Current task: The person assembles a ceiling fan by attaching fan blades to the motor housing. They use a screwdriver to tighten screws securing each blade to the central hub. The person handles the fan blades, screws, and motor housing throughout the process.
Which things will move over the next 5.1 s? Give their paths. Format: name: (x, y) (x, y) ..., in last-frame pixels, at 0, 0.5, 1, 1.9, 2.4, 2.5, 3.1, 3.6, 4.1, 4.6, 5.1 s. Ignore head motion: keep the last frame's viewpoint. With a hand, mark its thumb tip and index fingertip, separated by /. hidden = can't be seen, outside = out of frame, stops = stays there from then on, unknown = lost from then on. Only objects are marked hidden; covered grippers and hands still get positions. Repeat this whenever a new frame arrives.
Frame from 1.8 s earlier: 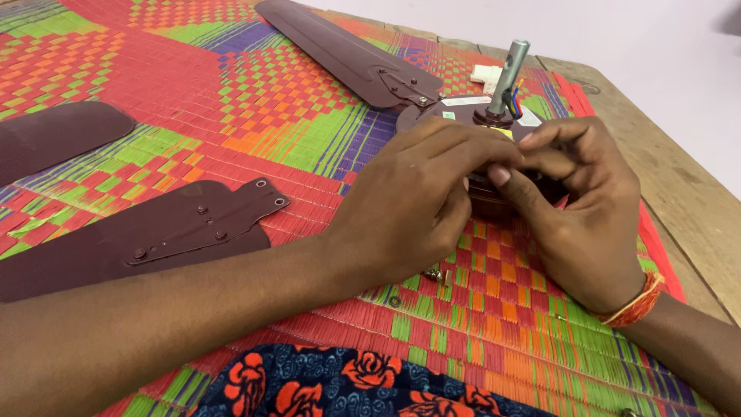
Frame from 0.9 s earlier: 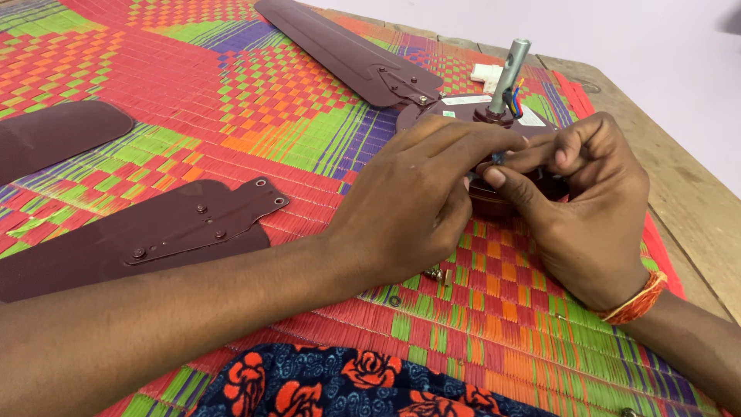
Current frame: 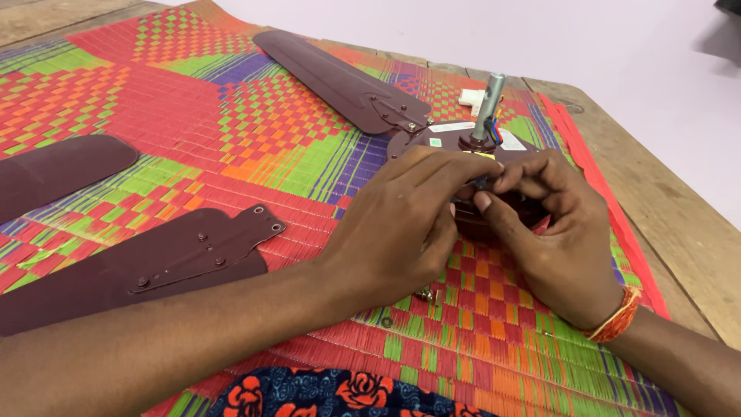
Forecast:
right hand: (485, 204)/(501, 187) (486, 203)/(502, 187) (484, 205)/(496, 192) (484, 201)/(519, 195) (480, 197)/(533, 192) (479, 197)/(528, 191) (485, 197)/(507, 186) (483, 195)/(505, 189) (480, 195)/(515, 196) (481, 197)/(504, 185) (500, 171)/(506, 158)

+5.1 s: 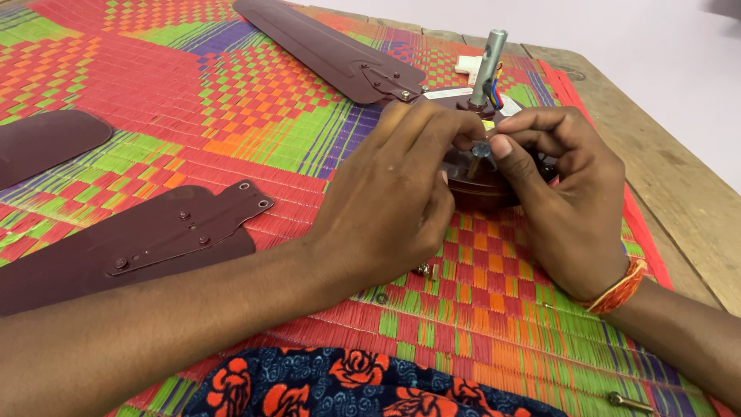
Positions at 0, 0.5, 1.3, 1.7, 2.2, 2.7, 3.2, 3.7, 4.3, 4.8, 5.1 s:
left hand: (439, 180)/(471, 127) (439, 176)/(469, 128) (432, 176)/(475, 129) (435, 184)/(476, 125) (439, 199)/(473, 123) (441, 203)/(483, 107) (442, 210)/(471, 115) (439, 205)/(466, 118) (443, 213)/(466, 106) (441, 206)/(470, 111) (439, 198)/(482, 115)
right hand: (498, 143)/(504, 129) (497, 147)/(490, 144) (490, 154)/(489, 152) (489, 154)/(492, 152) (480, 162)/(491, 147) (490, 146)/(479, 118) (488, 150)/(477, 126) (492, 149)/(473, 137) (488, 152)/(481, 134) (495, 148)/(479, 135) (491, 148)/(478, 140)

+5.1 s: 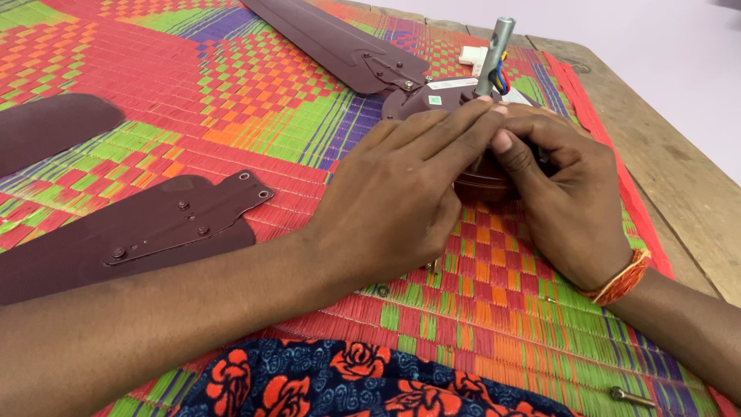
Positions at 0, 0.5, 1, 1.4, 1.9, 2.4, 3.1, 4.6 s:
left hand: (445, 189)/(492, 104) (443, 195)/(485, 103) (441, 195)/(490, 94) (442, 196)/(484, 97) (444, 189)/(490, 91) (453, 202)/(499, 94) (449, 200)/(497, 86) (444, 176)/(493, 105)
right hand: (500, 139)/(486, 131) (494, 147)/(481, 124) (493, 146)/(487, 115) (488, 143)/(486, 108) (489, 142)/(485, 113) (490, 142)/(495, 114) (494, 144)/(497, 127) (485, 155)/(498, 129)

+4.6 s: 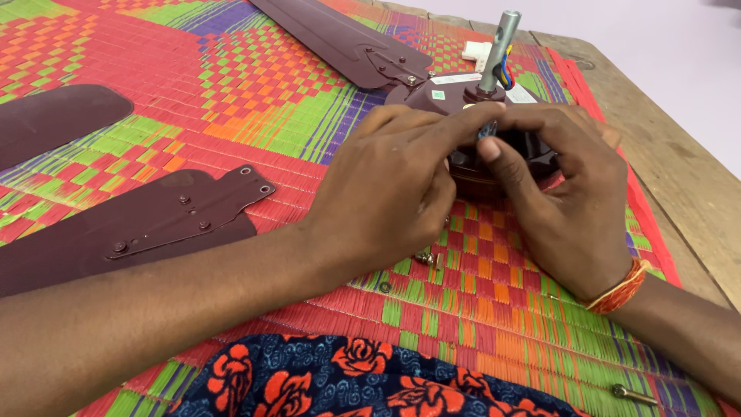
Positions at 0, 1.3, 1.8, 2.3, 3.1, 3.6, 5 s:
left hand: (449, 173)/(499, 101) (446, 178)/(489, 117) (448, 171)/(488, 114) (438, 168)/(478, 119) (435, 168)/(471, 124) (441, 161)/(469, 132) (436, 163)/(466, 139)
right hand: (489, 152)/(503, 126) (483, 151)/(494, 137) (486, 150)/(495, 136) (484, 148)/(493, 133) (491, 144)/(502, 139) (493, 146)/(497, 140) (497, 147)/(485, 153)

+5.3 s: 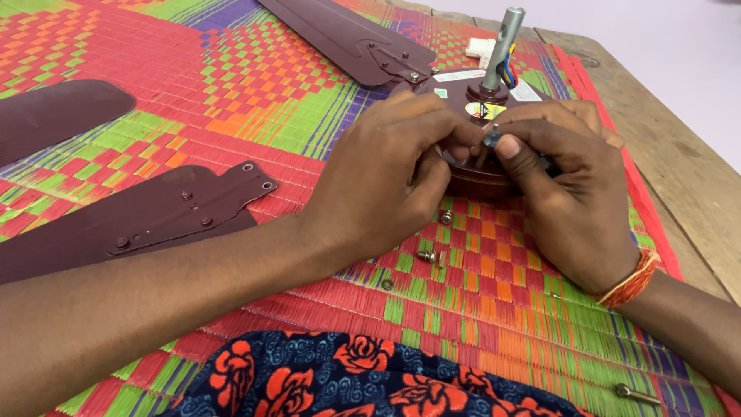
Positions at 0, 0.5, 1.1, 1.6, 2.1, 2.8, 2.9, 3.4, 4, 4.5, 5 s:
left hand: (441, 155)/(464, 147) (438, 154)/(473, 133) (437, 149)/(484, 113) (436, 154)/(494, 108) (440, 161)/(491, 107) (440, 157)/(487, 108) (441, 156)/(489, 102) (432, 155)/(485, 108) (451, 168)/(502, 143) (432, 160)/(479, 97) (435, 144)/(481, 104)
right hand: (498, 142)/(489, 144) (501, 138)/(512, 126) (495, 144)/(508, 129) (496, 145)/(490, 128) (507, 145)/(503, 125) (502, 130)/(512, 122) (502, 129)/(515, 122) (503, 134)/(515, 126) (510, 143)/(509, 131) (504, 136)/(514, 123) (501, 144)/(507, 129)

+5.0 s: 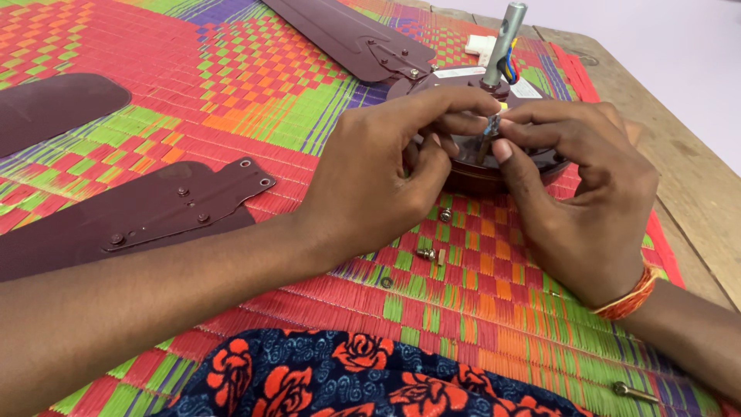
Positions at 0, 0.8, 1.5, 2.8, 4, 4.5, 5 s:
left hand: (436, 142)/(483, 102) (454, 173)/(519, 126) (447, 157)/(481, 95) (477, 155)/(496, 76) (450, 165)/(503, 86) (452, 151)/(492, 82) (444, 158)/(486, 97)
right hand: (503, 143)/(509, 128) (482, 155)/(492, 114) (492, 149)/(492, 128) (491, 138)/(493, 116) (489, 137)/(490, 117) (504, 135)/(489, 116) (509, 130)/(497, 118)

